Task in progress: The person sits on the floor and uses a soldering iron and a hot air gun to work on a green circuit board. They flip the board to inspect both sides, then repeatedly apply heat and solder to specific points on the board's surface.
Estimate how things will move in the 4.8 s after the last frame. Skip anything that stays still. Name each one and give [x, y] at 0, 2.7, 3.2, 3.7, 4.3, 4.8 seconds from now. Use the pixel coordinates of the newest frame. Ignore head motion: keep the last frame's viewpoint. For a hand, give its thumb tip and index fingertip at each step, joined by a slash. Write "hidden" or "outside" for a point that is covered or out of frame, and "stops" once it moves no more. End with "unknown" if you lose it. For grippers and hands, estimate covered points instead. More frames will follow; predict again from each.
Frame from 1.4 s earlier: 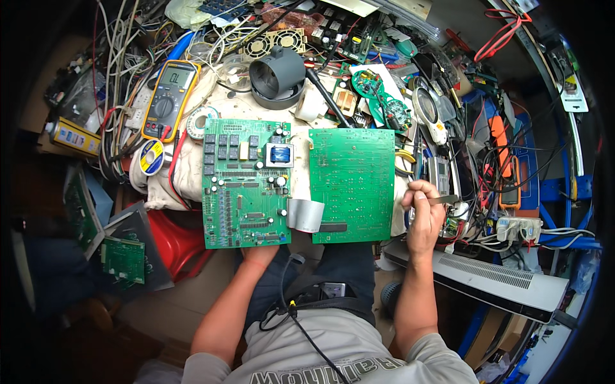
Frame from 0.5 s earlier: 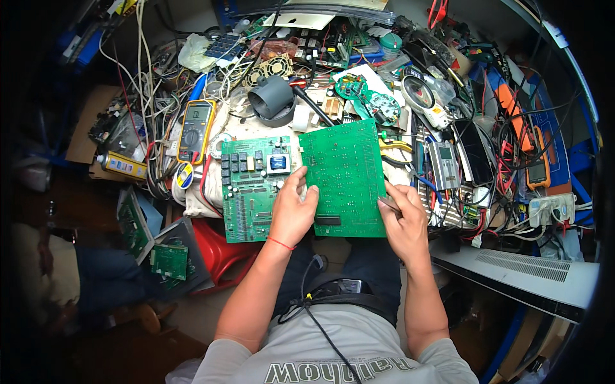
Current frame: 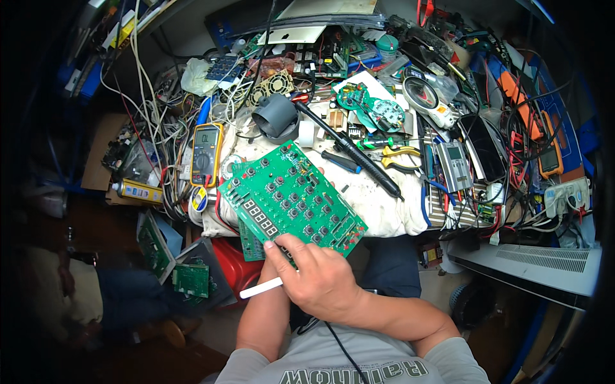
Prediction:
green circuit board with buttons and digit display: [292, 204] hidden hidden hidden [286, 217] [287, 219]
metal tweezers: [267, 285] [353, 197] [352, 196] [396, 153] [357, 191] [357, 191]
white magnifying glass: [428, 101] [428, 101] [428, 101] [428, 101] [428, 101] [441, 99]
right hand: [289, 265]/[273, 241] [325, 199]/[324, 188] [324, 199]/[323, 188] [383, 167]/[378, 163] [414, 140]/[429, 115] [444, 118]/[462, 101]

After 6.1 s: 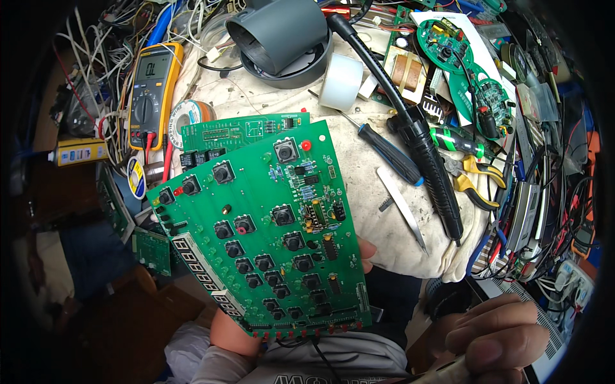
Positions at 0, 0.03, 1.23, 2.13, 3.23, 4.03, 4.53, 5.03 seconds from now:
white magnifying glass: [442, 373] [443, 373] [451, 374] [454, 374] [451, 378] [449, 380] [451, 378] [456, 375]
left hand: [272, 220]/[322, 232] [269, 219]/[324, 232] [292, 212]/[345, 243] [299, 210]/[351, 242] [287, 207]/[347, 239] [289, 205]/[345, 228] [303, 207]/[352, 235] [294, 206]/[353, 232]
right hand: outside outside outside outside outside/[472, 378] outside/[474, 350] outside/[473, 356] outside/[487, 356]

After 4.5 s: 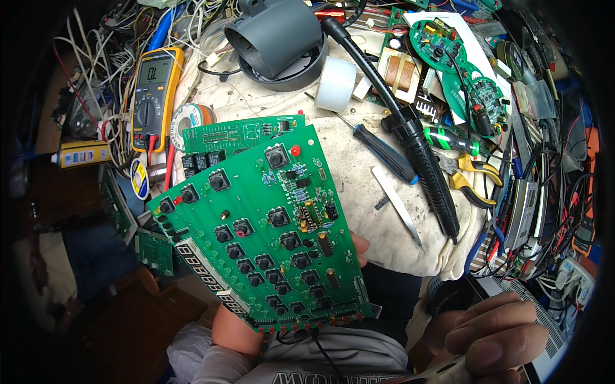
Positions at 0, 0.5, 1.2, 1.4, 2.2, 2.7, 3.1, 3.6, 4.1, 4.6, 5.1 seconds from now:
green circuit board with buttons and digit display: [271, 241] [270, 241] [270, 242] [270, 242] [272, 242] [270, 242] [270, 242] [270, 229] [297, 203] [393, 189] [404, 182]
white magnifying glass: [442, 372] [445, 369] [444, 367] [444, 367] [443, 368] [446, 364] [447, 365] [582, 177] [524, 137] [546, 168] [546, 168]
left hand: [300, 205]/[349, 233] [291, 204]/[349, 231] [264, 211]/[335, 238] [261, 210]/[333, 235] [261, 211]/[332, 236] [301, 212]/[352, 243] [298, 206]/[351, 236] [247, 199]/[315, 191] [266, 167]/[342, 160] [353, 180]/[345, 153] [344, 199]/[338, 167]
right hand: outside/[466, 352] outside/[480, 352] outside/[464, 381] outside/[471, 380] outside/[473, 381] outside/[481, 376] outside [551, 210]/[581, 205] [511, 161]/[540, 153] [401, 291]/[442, 224] [432, 229]/[464, 186]

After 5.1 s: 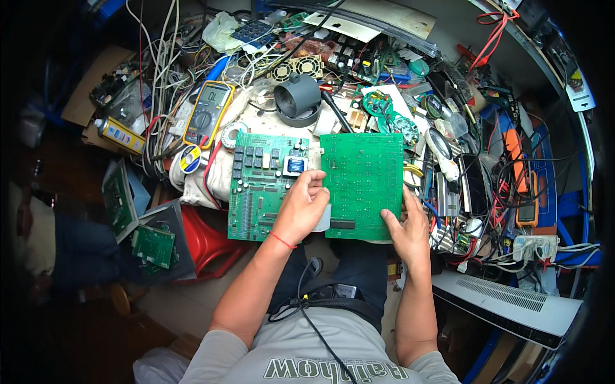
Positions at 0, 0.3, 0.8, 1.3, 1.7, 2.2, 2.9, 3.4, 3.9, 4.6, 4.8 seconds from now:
black desoldering pump (ribbed barrel): [345, 124] [345, 124] [345, 124] [373, 132] [362, 98] [233, 264] [203, 274] [205, 269] [201, 298] [211, 293] [216, 291]
black pump plunger with spring: [332, 105] [332, 105] [332, 105] [344, 76] [228, 61] [139, 200] [221, 229] [240, 236] [125, 271] [167, 291] [174, 292]
left hand: [326, 190]/[322, 175] [327, 195]/[325, 183] [339, 146]/[349, 139] [360, 120]/[363, 120] [273, 84]/[289, 69] [187, 239]/[194, 231] [229, 259]/[218, 263] [230, 256]/[214, 263] [161, 292]/[160, 253] [177, 277]/[189, 282] [184, 274]/[194, 279]
right hand: [384, 213]/[401, 182] [385, 212]/[400, 180] [380, 221]/[399, 192] [370, 237]/[393, 208] [378, 217]/[395, 189] [270, 282]/[262, 253] [249, 282]/[243, 252] [259, 284]/[259, 271] [230, 308]/[236, 291] [231, 299]/[242, 283] [232, 299]/[244, 285]

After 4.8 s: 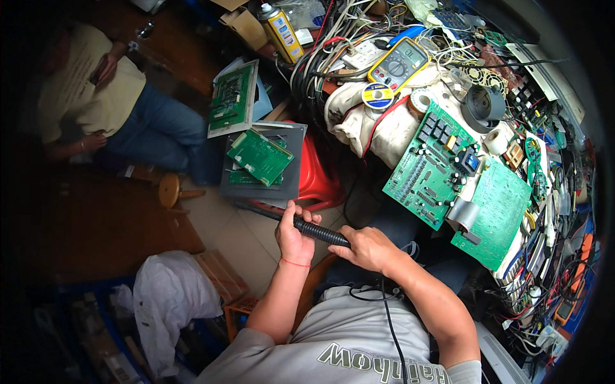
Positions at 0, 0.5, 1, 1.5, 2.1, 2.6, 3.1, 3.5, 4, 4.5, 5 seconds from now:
black desoldering pump (ribbed barrel): [326, 235] [329, 240] [348, 227] [350, 224] [347, 226] [341, 225] [322, 224] [336, 219] [326, 225] [328, 229] [326, 232]
black pump plunger with spring: [269, 214] [283, 225] [267, 229] [267, 218] [265, 215] [255, 221] [271, 223] [250, 217] [254, 218] [253, 215] [251, 223]
left hand: [287, 201]/[296, 211] [296, 213]/[303, 222] [258, 216]/[265, 223] [256, 200]/[264, 208] [253, 196]/[264, 205] [248, 203]/[264, 209] [272, 209]/[281, 215] [242, 201]/[254, 207] [249, 201]/[259, 206] [247, 198]/[260, 204] [259, 206]/[276, 214]
right hand: [331, 250]/[346, 241] [331, 253]/[346, 249] [360, 237]/[359, 223] [344, 232]/[348, 218] [342, 233]/[346, 220] [341, 231]/[345, 219] [325, 230]/[330, 222] [332, 226]/[338, 214] [325, 233]/[324, 221] [324, 239]/[320, 229] [323, 240]/[319, 230]

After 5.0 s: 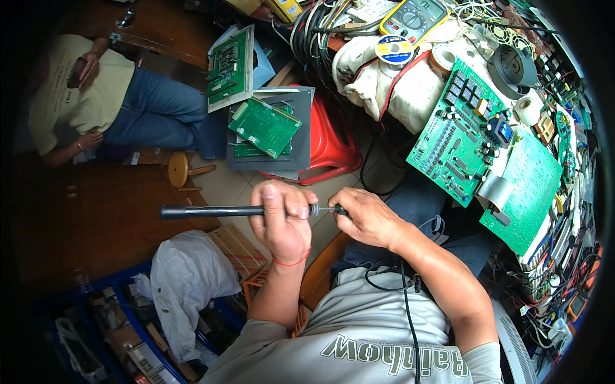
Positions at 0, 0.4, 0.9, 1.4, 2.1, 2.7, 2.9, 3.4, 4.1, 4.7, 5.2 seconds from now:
black desoldering pump (ribbed barrel): [341, 209] [334, 211] [334, 206] [345, 207] [341, 210] [385, 192] [406, 195] [403, 204] [388, 204] [374, 209] [375, 213]
black pump plunger with spring: [252, 210] [265, 214] [262, 202] [260, 196] [261, 205] [261, 200] [281, 198] [304, 195] [293, 190] [291, 172] [296, 173]
left hand: [261, 187]/[281, 195] [294, 189]/[309, 198] [274, 183]/[300, 189] [267, 176]/[291, 186] [287, 185]/[308, 195] [259, 181]/[276, 186] [277, 181]/[291, 185] [301, 177]/[315, 183] [301, 172]/[319, 179] [314, 163]/[342, 167] [336, 171]/[365, 183]
right hand: [339, 217]/[334, 206] [339, 218]/[338, 206] [336, 210]/[335, 200] [334, 217]/[337, 207] [331, 220]/[332, 208] [378, 205]/[378, 182] [412, 206]/[419, 182] [430, 215]/[437, 193] [411, 218]/[417, 199] [391, 235]/[400, 206] [378, 238]/[390, 203]

